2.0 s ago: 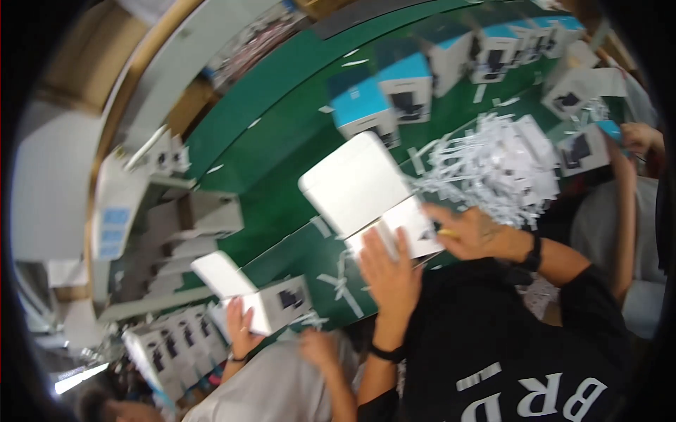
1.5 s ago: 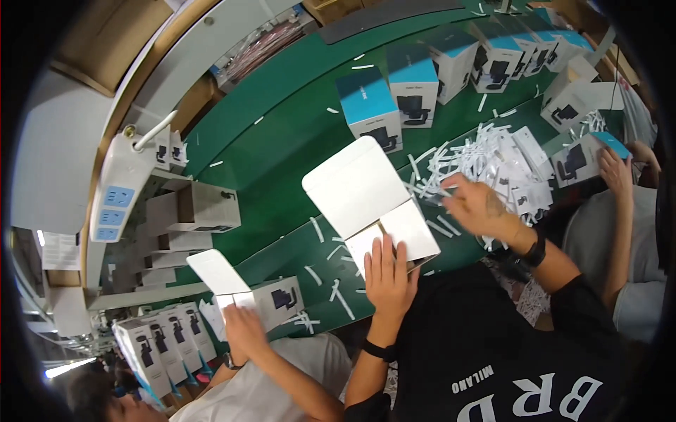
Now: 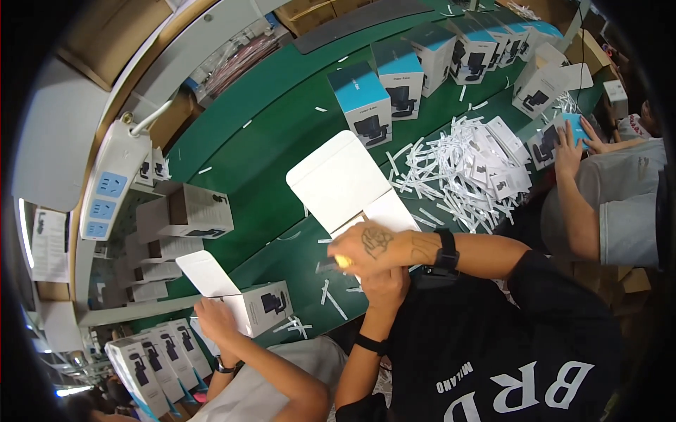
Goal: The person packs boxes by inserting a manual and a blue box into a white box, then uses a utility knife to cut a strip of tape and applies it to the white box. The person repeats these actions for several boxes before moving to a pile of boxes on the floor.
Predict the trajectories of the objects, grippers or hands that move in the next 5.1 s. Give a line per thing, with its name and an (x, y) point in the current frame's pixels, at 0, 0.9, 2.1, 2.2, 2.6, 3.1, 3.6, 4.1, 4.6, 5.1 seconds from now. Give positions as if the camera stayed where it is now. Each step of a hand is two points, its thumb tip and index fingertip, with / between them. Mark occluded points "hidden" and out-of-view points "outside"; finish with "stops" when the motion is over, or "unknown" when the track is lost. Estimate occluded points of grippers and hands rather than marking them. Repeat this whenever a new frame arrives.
white product box with blue lid: (370, 222) (372, 231) (381, 232) (380, 232) (383, 232) (374, 232) (377, 232) (386, 225) (318, 106) (333, 106)
white product box with blue lid: (196, 211) (196, 211) (196, 211) (196, 211) (196, 211) (196, 211) (196, 211) (196, 211) (200, 198) (202, 189)
yellow utility knife: (338, 262) (430, 227) (435, 221) (435, 231) (434, 226) (433, 220) (432, 215) (444, 205) (453, 198) hidden
left hand: (408, 260)/(397, 245) (379, 247)/(370, 225) (392, 262)/(374, 258) (388, 263)/(366, 259) (385, 270)/(372, 247) (377, 279)/(369, 250) (404, 256)/(376, 206) (373, 261)/(378, 206) (334, 112)/(305, 98) (215, 225)/(216, 220)
right hand: (349, 263)/(338, 245) (429, 228)/(428, 217) (421, 239)/(413, 205) (422, 244)/(415, 219) (429, 243)/(426, 234) (424, 241)/(421, 239) (413, 256)/(412, 250) (417, 239)/(422, 232) (449, 205)/(443, 190) (472, 197)/(476, 177)

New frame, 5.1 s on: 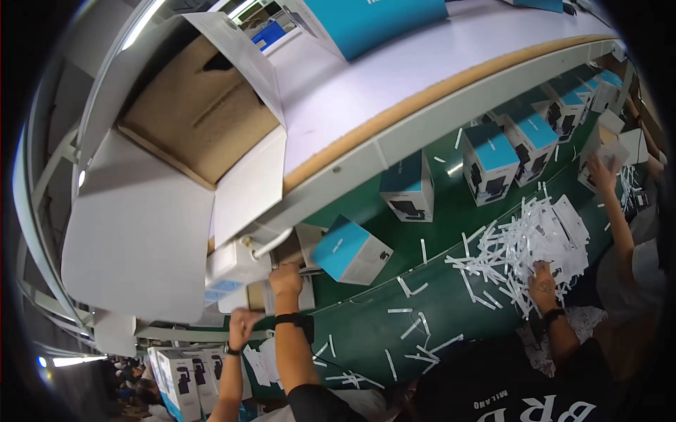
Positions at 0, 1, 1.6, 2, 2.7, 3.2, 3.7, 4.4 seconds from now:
white product box with blue lid: (296, 253) (464, 319) (464, 319) (463, 309) (461, 310) (456, 319) (446, 327) (446, 329)
yellow utility knife: hidden hidden (568, 305) (458, 361) (456, 339) (521, 280) (477, 299) (475, 322)
white paper manual: hidden (571, 270) (560, 302) (433, 362) (438, 324) hidden hidden hidden
left hand: (297, 272)/(298, 267) (474, 367)/(478, 357) (439, 361)/(374, 350) (417, 344)/(364, 320) (416, 341)/(376, 316) (433, 360)/(395, 342) (475, 345)/(458, 317) (476, 345)/(451, 318)
right hand: (533, 282)/(541, 262) (561, 283)/(567, 260) (555, 303)/(559, 286) (450, 365)/(440, 351) (452, 339)/(455, 333) (499, 291)/(507, 271) (480, 311)/(483, 305) (480, 326)/(481, 323)

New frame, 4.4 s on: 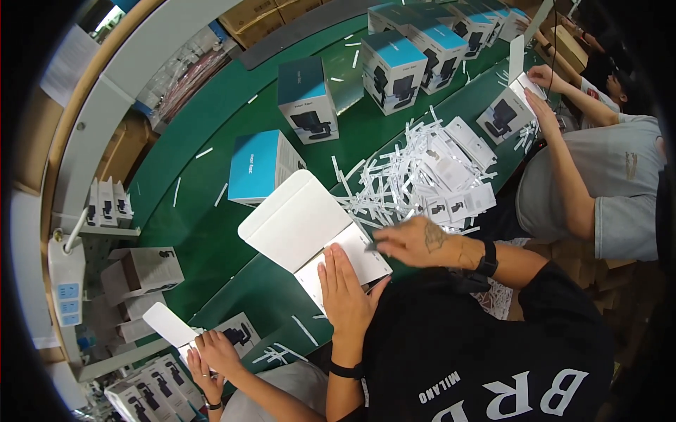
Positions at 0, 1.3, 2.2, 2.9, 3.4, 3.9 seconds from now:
white product box with blue lid: (340, 264) (347, 261) (341, 271) (338, 273) (330, 275) (329, 290)
yellow utility knife: (373, 247) (395, 187) hidden hidden (350, 213) (386, 311)
left hand: (387, 275)/(341, 247) (382, 284)/(367, 267) (373, 290)/(368, 285) (372, 295)/(365, 287) (359, 308)/(345, 293) (338, 316)/(330, 293)
right hand: (381, 250)/(382, 247) (387, 197)/(383, 192) (327, 288)/(309, 287) (316, 291)/(297, 287) (335, 194)/(323, 174) (374, 313)/(356, 287)

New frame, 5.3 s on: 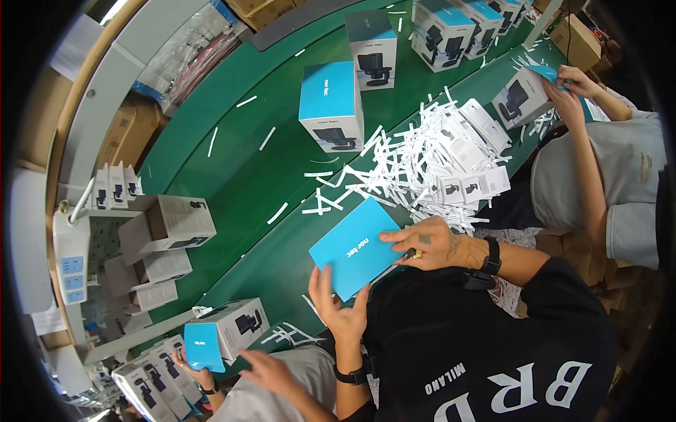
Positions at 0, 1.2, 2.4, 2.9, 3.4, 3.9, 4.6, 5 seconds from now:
white product box with blue lid: (357, 249) (364, 218) (307, 111) stops
white product box with blue lid: (180, 223) (180, 223) (235, 207) (349, 231) (353, 223) stops
yellow utility knife: (410, 254) hidden hidden hidden (468, 142) (283, 267) (298, 246) (304, 254)
white paper manual: hidden hidden hidden (473, 176) (461, 156) (279, 267) (280, 243) hidden
left hand: (354, 287)/(332, 275) (367, 260)/(357, 213) (214, 230)/(204, 224) (364, 277)/(364, 271) (332, 286)/(323, 277) (292, 299)/(277, 288) (297, 292)/(276, 282) (307, 292)/(288, 281)
right hand: (399, 268)/(402, 252) (405, 238)/(405, 233) (449, 185)/(454, 164) (474, 190)/(476, 175) (464, 146)/(464, 141) (291, 259)/(268, 238) (280, 241)/(266, 222) (297, 249)/(295, 236)

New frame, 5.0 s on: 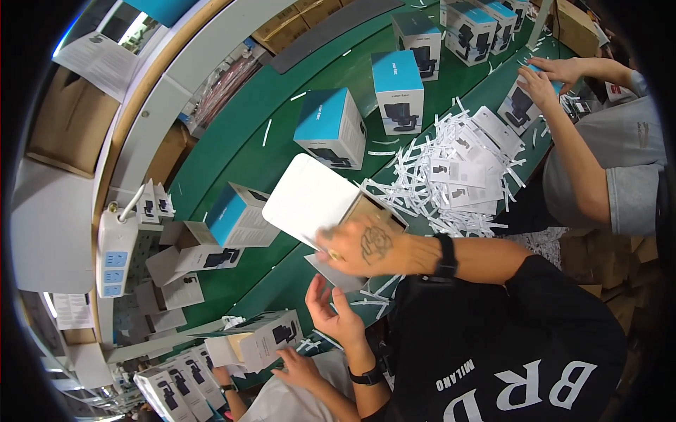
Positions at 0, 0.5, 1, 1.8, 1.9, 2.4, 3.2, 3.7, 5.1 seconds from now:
white product box with blue lid: (370, 227) (362, 243) (365, 242) (362, 243) (358, 248) (353, 256) (349, 255) (331, 270) (324, 284)
yellow utility knife: (330, 253) (399, 221) (391, 198) (412, 182) (409, 180) (331, 257) (353, 259) (373, 261) (365, 275)
left hand: (334, 289)/(316, 279) (396, 259)/(358, 235) (397, 255)/(362, 231) (393, 257)/(362, 235) (392, 264)/(370, 246) (385, 267)/(379, 259) (377, 275)/(366, 259) (339, 279)/(344, 266) (346, 301)/(340, 286)
right hand: (324, 249)/(322, 237) (390, 233)/(390, 214) (389, 206)/(383, 196) (413, 185)/(400, 168) (413, 178)/(403, 162) (337, 252)/(334, 249) (357, 194)/(364, 185) (366, 274)/(351, 256) (354, 286)/(331, 252)

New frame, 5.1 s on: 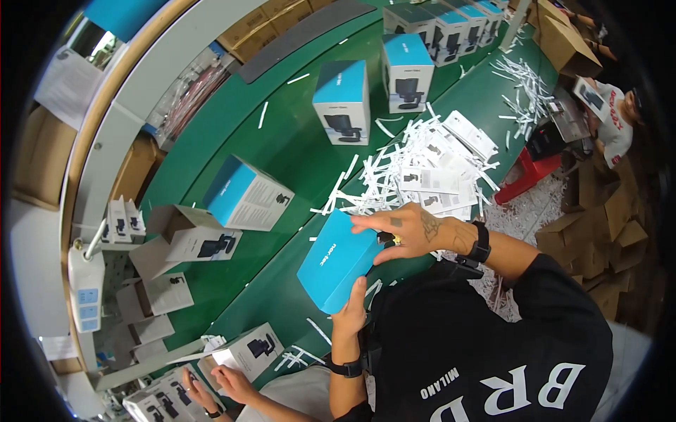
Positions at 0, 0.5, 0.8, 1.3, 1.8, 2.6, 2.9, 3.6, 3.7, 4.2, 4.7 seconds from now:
white product box with blue lid: (340, 262) (334, 260) (331, 261) (328, 265) (331, 262) (298, 125) stops
white product box with blue lid: (201, 235) (201, 235) (201, 235) (201, 235) (201, 235) (203, 226) (213, 247) (272, 322) (272, 322) (267, 328) (288, 315)
yellow utility knife: (391, 239) (389, 262) (386, 260) (380, 256) (375, 253) (453, 189) (441, 164) (432, 170) (388, 243) (299, 322) (305, 281)
white paper manual: hidden hidden hidden hidden hidden (422, 173) (422, 173) (397, 179) (311, 254) (250, 379) hidden
left hand: (367, 277)/(357, 262) (346, 294)/(311, 278) (343, 299)/(317, 279) (346, 297)/(317, 267) (339, 304)/(320, 255) (209, 225)/(206, 228) (196, 282)/(192, 278) (245, 385)/(227, 382) (244, 409)/(224, 418) (274, 361)/(222, 348) (309, 333)/(253, 335)
right hand: (377, 256)/(358, 216) (375, 274)/(367, 257) (376, 275)/(371, 271) (379, 273)/(370, 276) (365, 272)/(349, 254) (442, 199)/(440, 190) (441, 175)/(449, 159) (421, 191)/(423, 172) (359, 267)/(369, 252) (287, 336)/(286, 325) (295, 307)/(292, 277)

